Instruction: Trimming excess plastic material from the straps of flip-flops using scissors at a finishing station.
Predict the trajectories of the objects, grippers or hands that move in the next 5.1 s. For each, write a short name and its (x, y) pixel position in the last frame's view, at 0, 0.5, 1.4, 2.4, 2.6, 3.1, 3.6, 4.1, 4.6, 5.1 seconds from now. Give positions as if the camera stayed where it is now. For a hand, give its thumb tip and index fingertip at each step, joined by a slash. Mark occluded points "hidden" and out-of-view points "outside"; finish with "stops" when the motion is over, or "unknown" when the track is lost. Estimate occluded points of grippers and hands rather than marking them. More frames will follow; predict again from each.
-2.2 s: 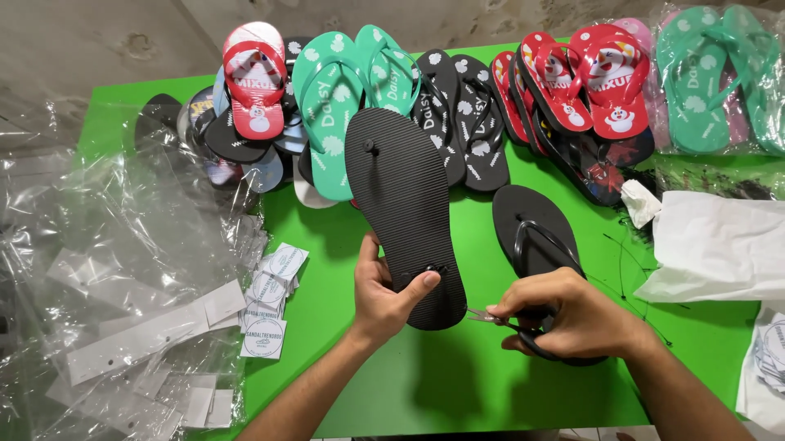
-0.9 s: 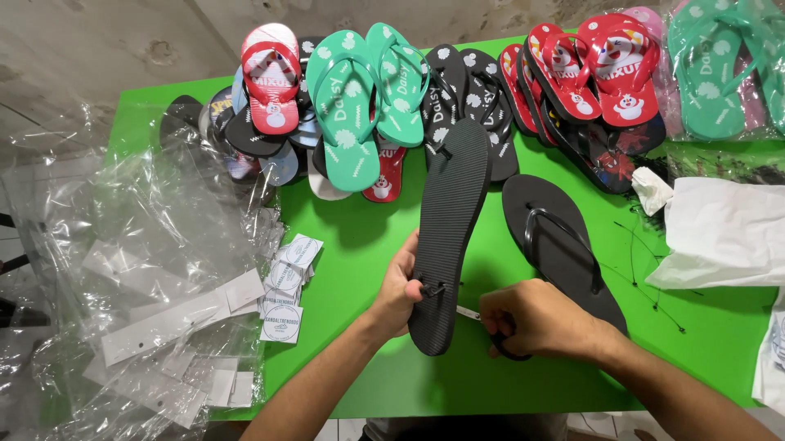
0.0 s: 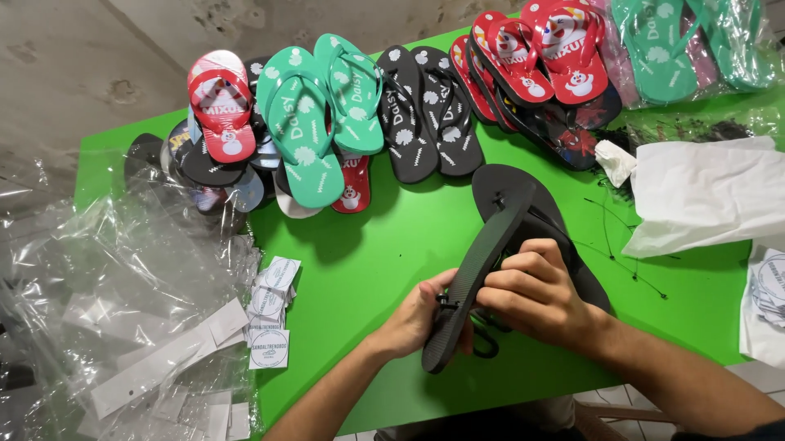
black flip-flop: (476, 272) (471, 245) (446, 219) (438, 225) (440, 223) (444, 220) (444, 210) (423, 194) (448, 209) (439, 245)
left hand: (416, 290)/(490, 288) (441, 337)/(446, 244) (421, 263)/(422, 245) (411, 263)/(414, 253) (410, 257)/(412, 245) (419, 265)/(417, 249) (408, 270)/(404, 258) (378, 243)/(358, 225) (394, 254)/(382, 219) (402, 290)/(421, 241)
right hand: (481, 293)/(479, 298) (494, 268)/(474, 272) (430, 246)/(429, 244) (428, 240)/(428, 242) (426, 243)/(426, 241) (434, 253)/(432, 257) (453, 246)/(437, 259) (460, 226)/(462, 219) (509, 195)/(490, 178) (481, 215)/(468, 207)

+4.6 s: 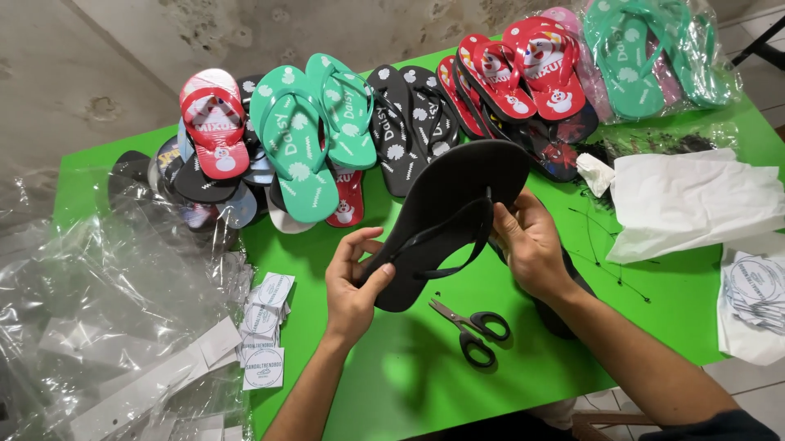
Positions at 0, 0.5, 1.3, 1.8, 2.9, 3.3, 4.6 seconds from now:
black flip-flop: (442, 220) (434, 256) (425, 272) (422, 261) (373, 287) (383, 298) (373, 338)
black-handled scissors: (470, 328) (470, 328) (470, 328) (470, 328) (477, 333) (474, 322) (466, 272)
left hand: (390, 265)/(377, 232) (398, 301)/(416, 252) (413, 305)/(381, 222) (444, 285)/(427, 234) (337, 255)/(354, 229) (342, 260)/(358, 235) (371, 295)/(387, 288)
right hand: (499, 206)/(481, 190) (474, 225)/(461, 218) (462, 233)/(448, 223) (447, 256)/(438, 231) (501, 355)/(496, 326) (505, 335)/(499, 322) (476, 279)/(456, 265)

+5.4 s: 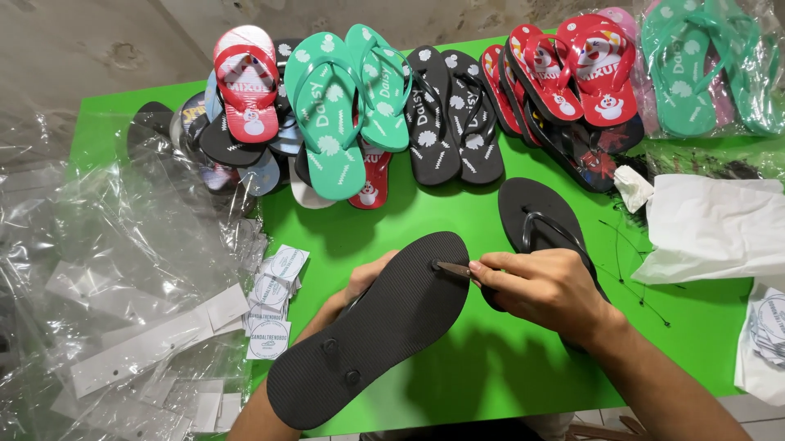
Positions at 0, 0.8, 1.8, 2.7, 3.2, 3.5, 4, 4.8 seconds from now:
black flip-flop: (375, 328) (382, 329) (397, 327) (410, 330) (419, 328) (421, 328) (433, 326) (440, 312)
left hand: (402, 262)/(423, 263) (402, 275)/(424, 277) (383, 262)/(410, 257) (395, 265)/(420, 270) (401, 271)/(424, 264) (403, 273)/(433, 261) (409, 285)/(441, 255) (407, 287)/(434, 246)
right hand: (495, 273)/(477, 275) (483, 277)/(471, 280) (485, 276)/(485, 279) (485, 278)/(480, 280) (474, 283)/(477, 281) (479, 284)/(481, 281) (493, 290)/(487, 289) (478, 285)/(473, 277)

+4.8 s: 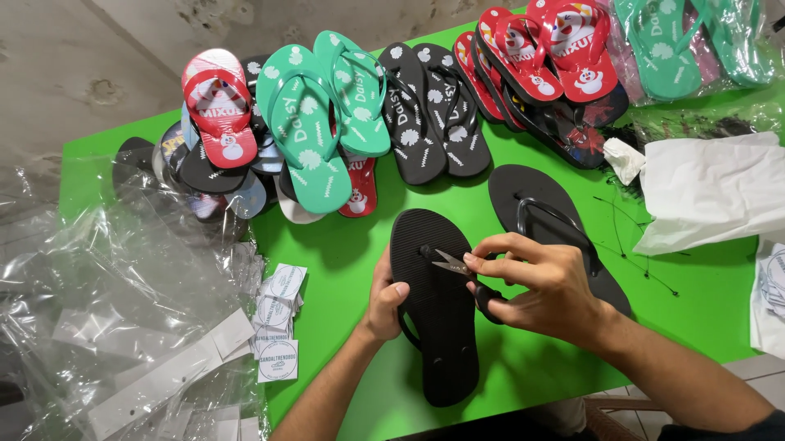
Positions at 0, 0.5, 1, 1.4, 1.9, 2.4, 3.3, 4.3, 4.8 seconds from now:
left hand: (405, 287)/(428, 243) (414, 287)/(436, 249) (416, 277)/(424, 266) (426, 249)/(430, 259) (425, 244)/(429, 254) (427, 253)/(427, 236) (436, 258)/(417, 219) (435, 258)/(427, 256) (439, 261)/(429, 258)
right hand: (475, 277)/(469, 270) (476, 283)/(476, 276) (475, 272)/(474, 274) (471, 280)/(474, 274) (468, 294)/(466, 279) (468, 296)/(465, 277) (468, 285)/(468, 273) (471, 283)/(472, 272) (474, 280)/(472, 270)

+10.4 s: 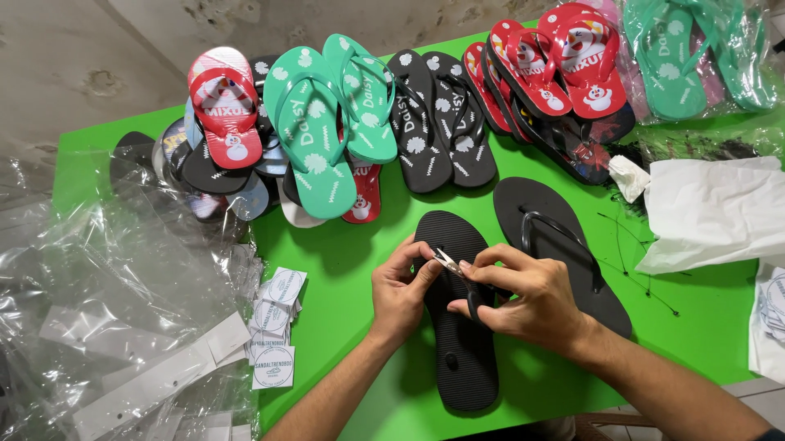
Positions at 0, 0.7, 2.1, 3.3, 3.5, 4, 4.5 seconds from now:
right hand: (458, 294)/(467, 280) (468, 292)/(470, 282) (463, 307)/(473, 279) (452, 305)/(460, 286) (453, 304)/(460, 283) (453, 302)/(459, 278) (452, 309)/(459, 286)

